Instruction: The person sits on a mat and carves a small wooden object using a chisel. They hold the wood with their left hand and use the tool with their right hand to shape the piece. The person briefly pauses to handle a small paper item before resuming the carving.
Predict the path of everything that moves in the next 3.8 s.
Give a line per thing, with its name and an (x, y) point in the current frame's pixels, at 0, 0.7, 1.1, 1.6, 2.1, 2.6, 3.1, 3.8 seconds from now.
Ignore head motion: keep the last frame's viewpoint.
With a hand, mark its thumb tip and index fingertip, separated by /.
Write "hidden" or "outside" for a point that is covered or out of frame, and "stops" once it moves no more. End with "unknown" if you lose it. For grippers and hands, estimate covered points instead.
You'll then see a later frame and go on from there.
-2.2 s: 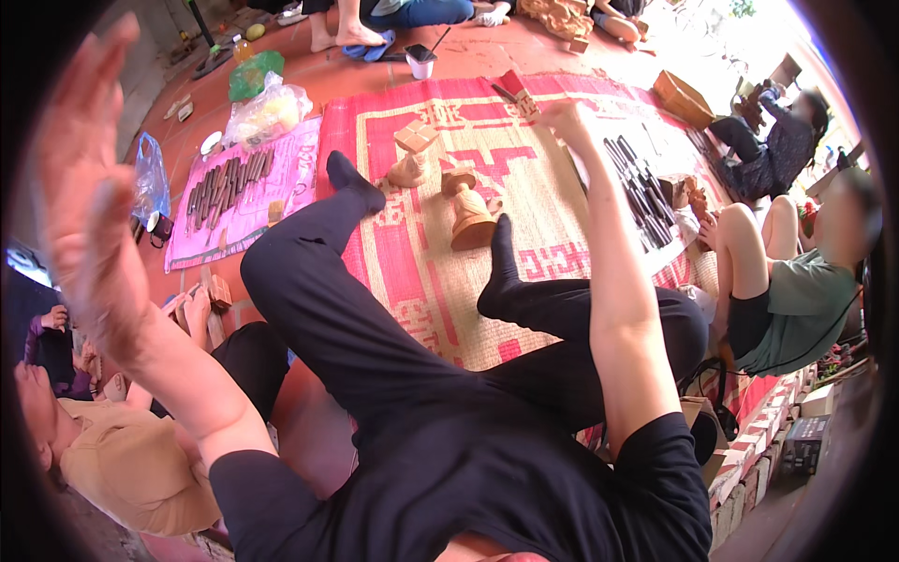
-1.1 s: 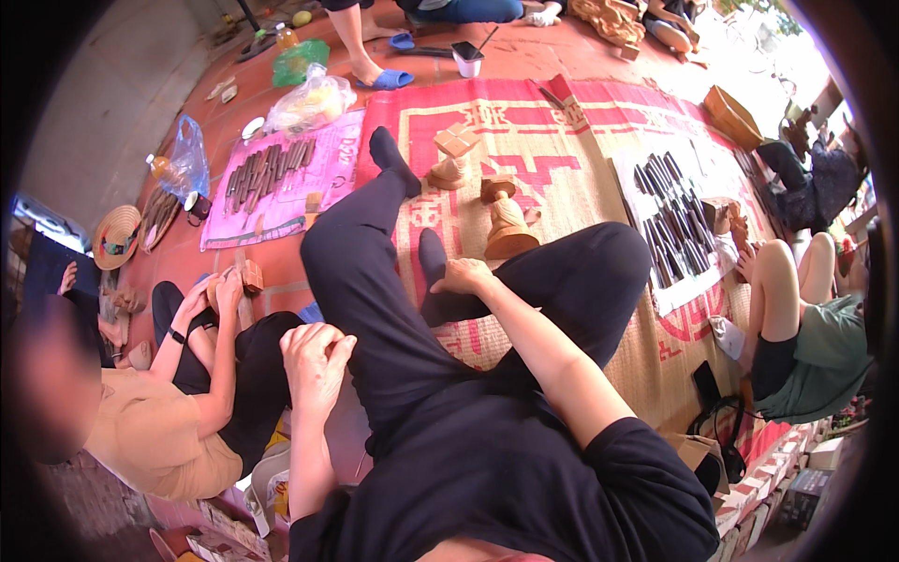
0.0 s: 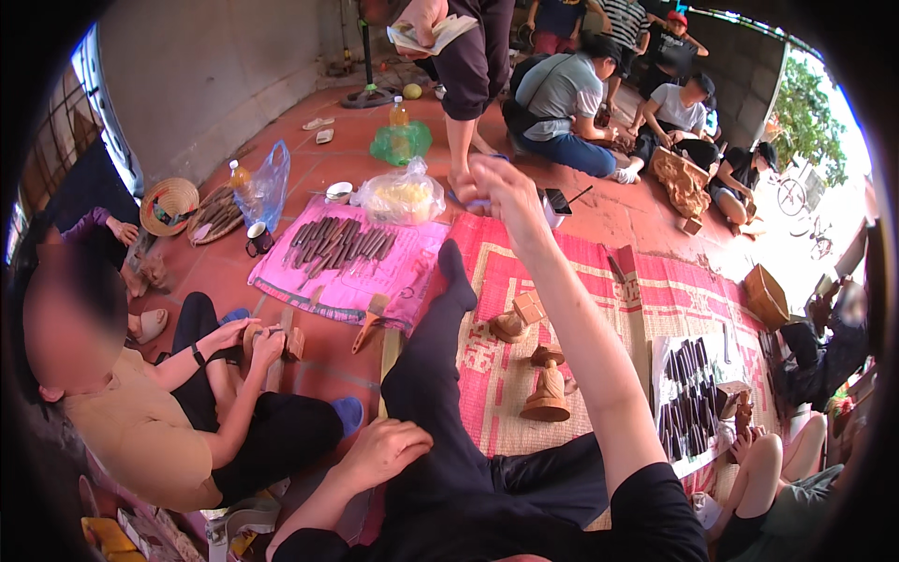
folded bundle of banknotes: hidden (536, 123) (579, 364) (582, 391) (414, 202) (411, 201) (449, 201) (610, 372)
left hand: (427, 451)/(427, 446) (472, 416)/(477, 412) (550, 355)/(550, 344) (581, 381)/(582, 377) (418, 221)/(434, 233) (415, 218)/(428, 234) (453, 218)/(467, 216) (597, 358)/(596, 355)
right hand: (481, 167)/(471, 164) (527, 137)/(523, 130) (583, 363)/(584, 347) (594, 383)/(593, 371) (593, 378)/(586, 377) (575, 396)/(570, 397) (580, 401)/(575, 403) (624, 397)/(605, 361)

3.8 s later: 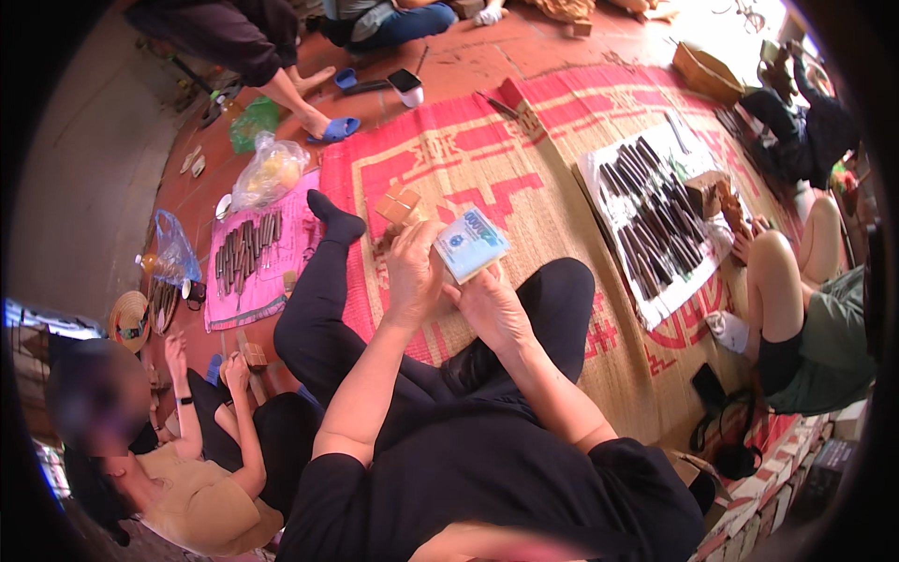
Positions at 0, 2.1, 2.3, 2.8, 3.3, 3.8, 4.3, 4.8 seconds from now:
folded bundle of banknotes: (471, 244) (596, 432) (595, 429) (593, 422) hidden hidden hidden hidden
left hand: (446, 236)/(447, 232) (571, 443)/(575, 445) (565, 439)/(559, 439) (565, 438)/(563, 434) (577, 456)/(580, 448) (579, 470)/(581, 461) (584, 459)/(584, 451) (589, 427)/(596, 416)
right hand: (487, 272)/(468, 231) (581, 438)/(589, 437) (571, 433)/(568, 436) (590, 411)/(591, 405) (569, 440)/(569, 432) (577, 430)/(579, 420) (585, 429)/(586, 417) (587, 444)/(589, 430)

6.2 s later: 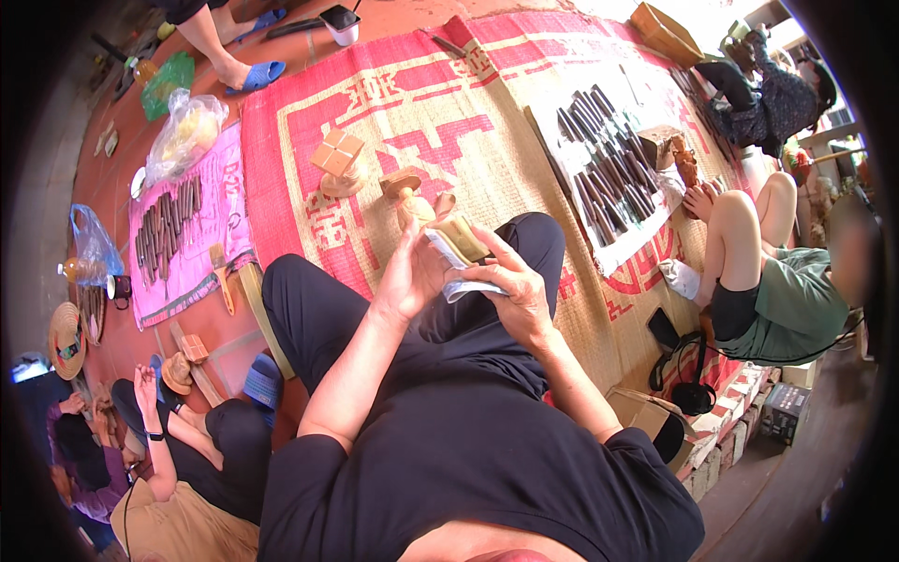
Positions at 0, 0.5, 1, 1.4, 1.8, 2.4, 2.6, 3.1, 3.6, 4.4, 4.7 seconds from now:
folded bundle of banknotes: (461, 253) (448, 260) (449, 265) (458, 259) (449, 260) (469, 252) (474, 250) (481, 251) (514, 272) (551, 347) (560, 366)
left hand: (416, 218)/(450, 205) (414, 222)/(444, 207) (418, 234)/(443, 210) (420, 240)/(444, 218) (423, 238)/(448, 218) (429, 231)/(461, 218) (444, 243)/(466, 223) (465, 254)/(470, 238) (479, 305)/(477, 292) (554, 437)/(561, 434) (542, 387)/(542, 383)
right hand: (477, 286)/(466, 273) (482, 288)/(468, 274) (478, 280)/(474, 263) (499, 266)/(494, 248) (488, 272)/(479, 251) (492, 263)/(483, 231) (498, 260)/(489, 226) (493, 264)/(487, 219) (509, 269)/(500, 250) (538, 393)/(532, 390) (545, 367)/(539, 361)

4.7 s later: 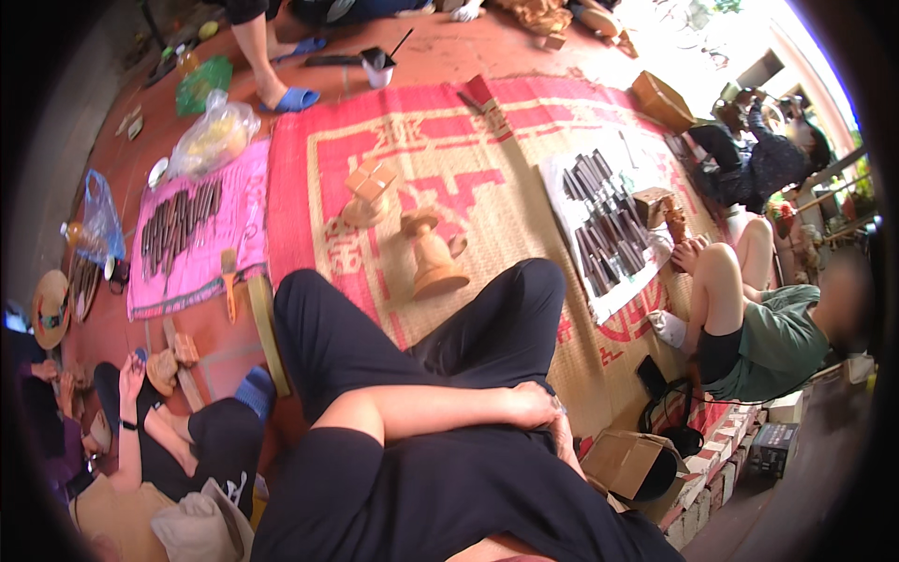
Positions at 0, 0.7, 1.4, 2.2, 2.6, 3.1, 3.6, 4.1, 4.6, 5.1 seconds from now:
left hand: (542, 424)/(541, 421) (548, 462)/(553, 455) (544, 448)/(545, 445) (455, 315)/(461, 309) outside outside outside outside (425, 525)/(470, 495) (401, 337)/(413, 330)
right hand: (542, 408)/(536, 402) (534, 417)/(533, 410) (532, 422)/(532, 418) (563, 351)/(570, 323) (695, 552)/(681, 560) (548, 551)/(576, 506) (542, 503)/(567, 514) (549, 489)/(557, 488) (545, 218)/(542, 197) (482, 256)/(480, 254)

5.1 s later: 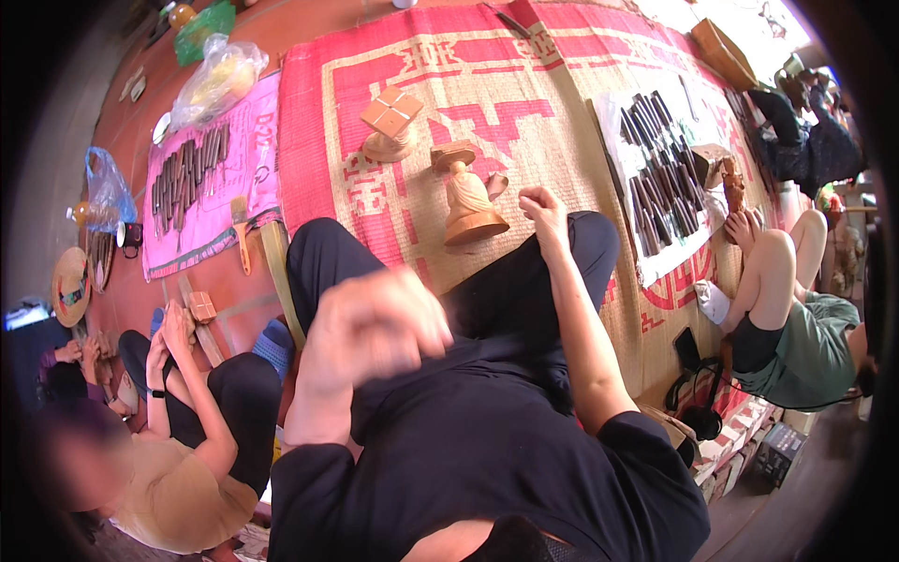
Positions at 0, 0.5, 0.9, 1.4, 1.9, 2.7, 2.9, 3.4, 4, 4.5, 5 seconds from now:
carved wooden figurine with round base: (468, 195) (465, 193) (448, 201) (445, 208) (441, 203) (444, 207) (446, 208) (441, 206) (444, 206) (443, 211) (442, 203)
small brown carving/sanding tool: (496, 185) (495, 184) (500, 182) (494, 195) (468, 219) (492, 228) (495, 216) (455, 209) (451, 185) hidden hidden
left hand: (416, 347)/(432, 334) (477, 199)/(438, 173) (464, 204)/(434, 176) (442, 215)/(420, 197) (446, 208)/(451, 199) (442, 230)/(418, 207) (460, 236)/(425, 201) (464, 240)/(427, 198) (465, 240)/(427, 196) (460, 244)/(424, 203) (465, 238)/(429, 195)
right hand: (522, 199)/(520, 195) (498, 195)/(487, 179) (491, 195)/(502, 194) (498, 198)/(491, 201) (473, 207)/(464, 217) (484, 240)/(490, 231) (491, 225)/(495, 219) (461, 219)/(461, 207) (457, 196)/(455, 189) (455, 208)/(457, 201) (461, 207)/(464, 200)

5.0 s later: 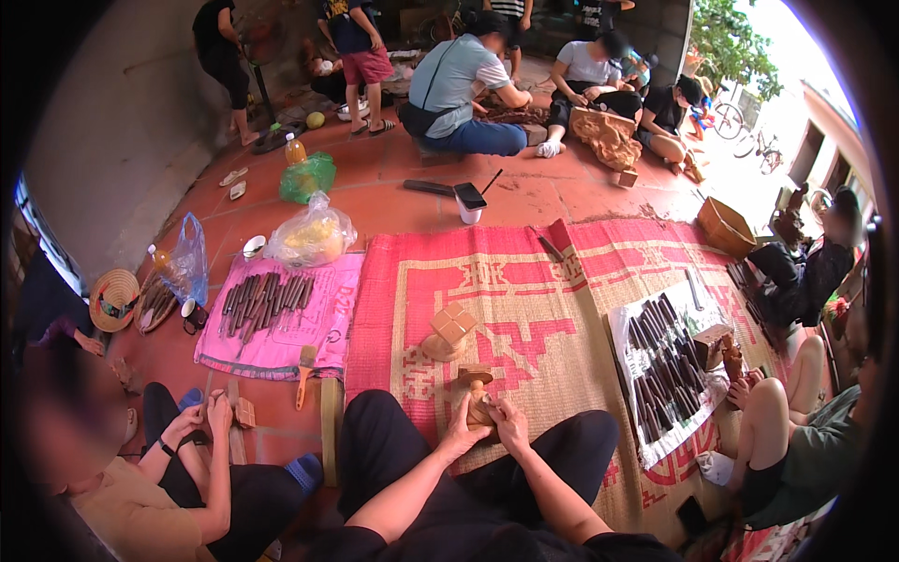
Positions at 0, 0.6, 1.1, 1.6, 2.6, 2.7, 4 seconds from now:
right hand: (493, 406)/(495, 401) (494, 398)/(497, 392) (492, 409)/(495, 402) (494, 396)/(497, 390) (490, 404)/(495, 396) (491, 404)/(495, 396) (471, 400)/(477, 396)

